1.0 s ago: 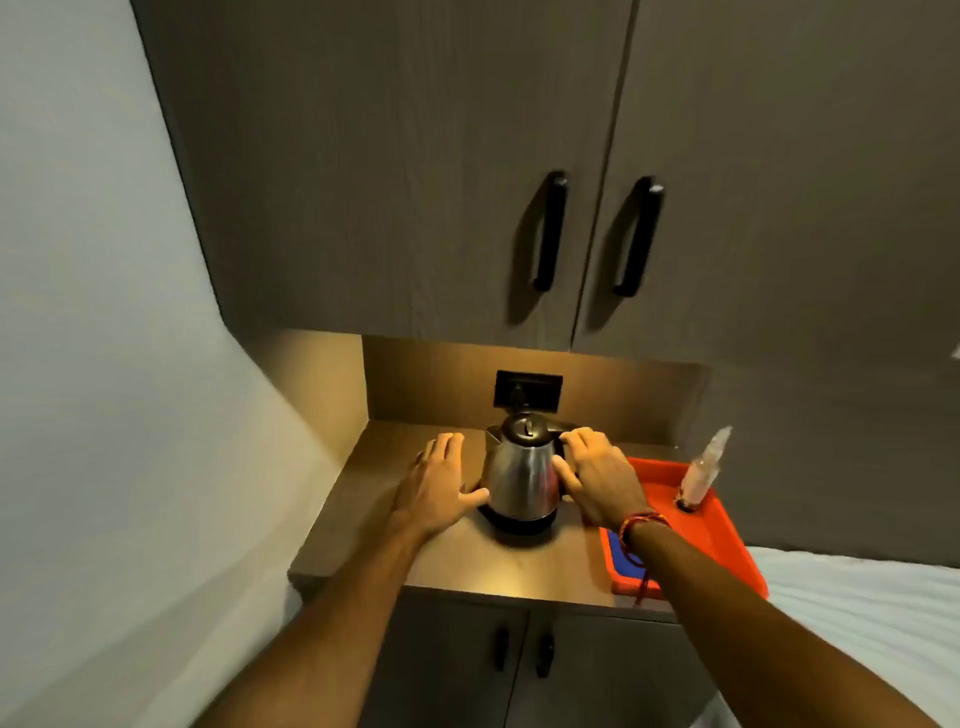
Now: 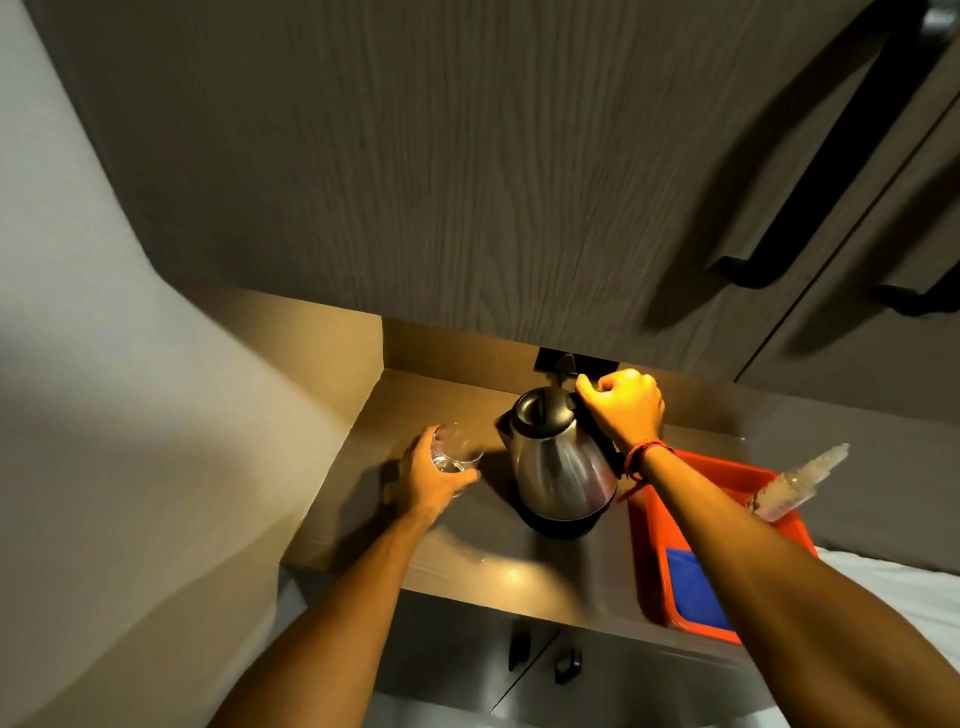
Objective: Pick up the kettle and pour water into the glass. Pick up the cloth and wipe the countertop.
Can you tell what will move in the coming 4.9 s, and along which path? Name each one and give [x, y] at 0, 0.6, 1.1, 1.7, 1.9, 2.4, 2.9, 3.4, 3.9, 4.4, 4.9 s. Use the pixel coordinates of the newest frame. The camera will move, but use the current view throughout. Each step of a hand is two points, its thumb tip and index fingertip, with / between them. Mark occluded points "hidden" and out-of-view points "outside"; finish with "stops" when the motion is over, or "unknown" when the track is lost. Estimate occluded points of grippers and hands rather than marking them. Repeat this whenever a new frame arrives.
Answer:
steel electric kettle: [559, 462] [513, 450] [503, 445] [513, 441] [548, 446] [564, 455] [566, 464] stops
clear drinking glass: [456, 449] [430, 460] [427, 466] [437, 458] [460, 447] [470, 448] [472, 450] [472, 456] stops
blue cloth: [701, 590] [701, 590] [701, 590] [701, 590] [701, 590] [701, 590] [701, 590] [701, 590] [716, 593] [704, 544] [484, 555]
left hand: [479, 477]/[438, 431] [448, 488]/[425, 438] [444, 494]/[424, 445] [455, 489]/[430, 442] [481, 479]/[456, 432] [491, 473]/[458, 431] [493, 474]/[463, 432] [539, 461]/[511, 436] [692, 578]/[675, 567] [677, 527]/[662, 524] [478, 535]/[447, 536]
right hand: [581, 380]/[608, 415] [472, 376]/[505, 391] [446, 389]/[471, 400] [464, 381]/[496, 398] [536, 365]/[566, 393] [627, 400]/[632, 440] [627, 412]/[642, 447] [675, 429]/[656, 457] [706, 578]/[729, 582] [698, 537]/[691, 526] [498, 550]/[511, 534]

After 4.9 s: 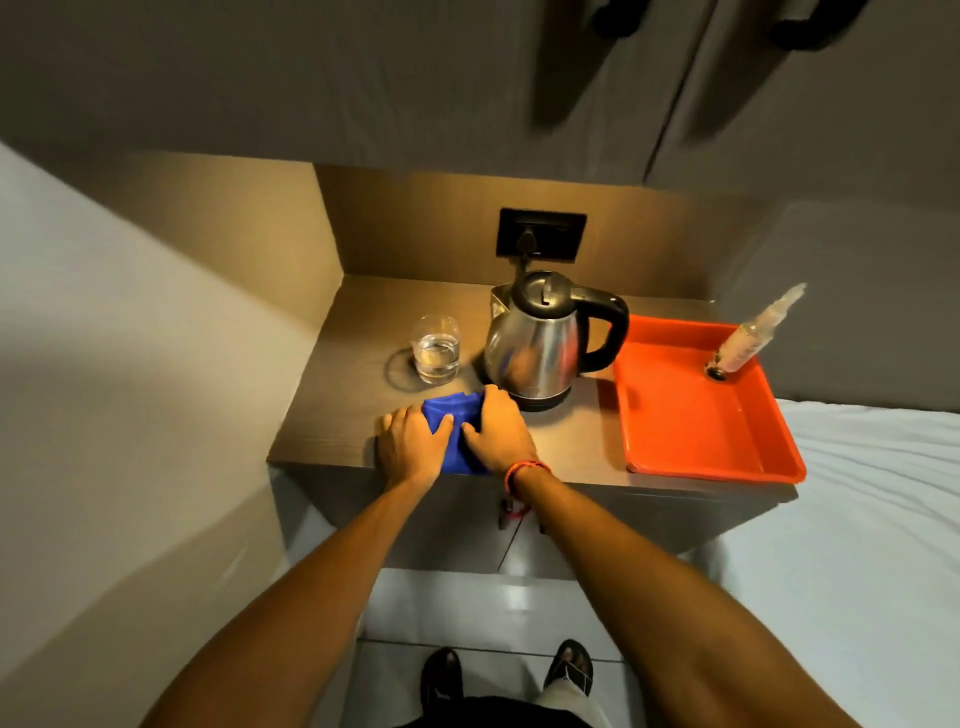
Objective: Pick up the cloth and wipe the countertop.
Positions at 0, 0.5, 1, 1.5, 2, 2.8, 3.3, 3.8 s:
clear drinking glass: [435, 348] [434, 340] [352, 331] [297, 334] [420, 347] [431, 368] stops
blue cloth: [456, 431] [437, 429] [426, 370] [356, 405] [468, 429] [505, 442] [620, 392] [668, 433]
left hand: [450, 415]/[422, 420] [461, 356]/[408, 312] [383, 345]/[340, 313] [335, 341]/[283, 315] [446, 361]/[409, 327] [474, 403]/[430, 418] [609, 364]/[596, 372] [641, 409]/[629, 398]
right hand: [469, 425]/[481, 410] [420, 443]/[437, 400] [414, 375]/[435, 344] [338, 431]/[349, 385] [454, 445]/[474, 398] [526, 438]/[538, 433] [640, 353]/[603, 373] [685, 442]/[694, 410]

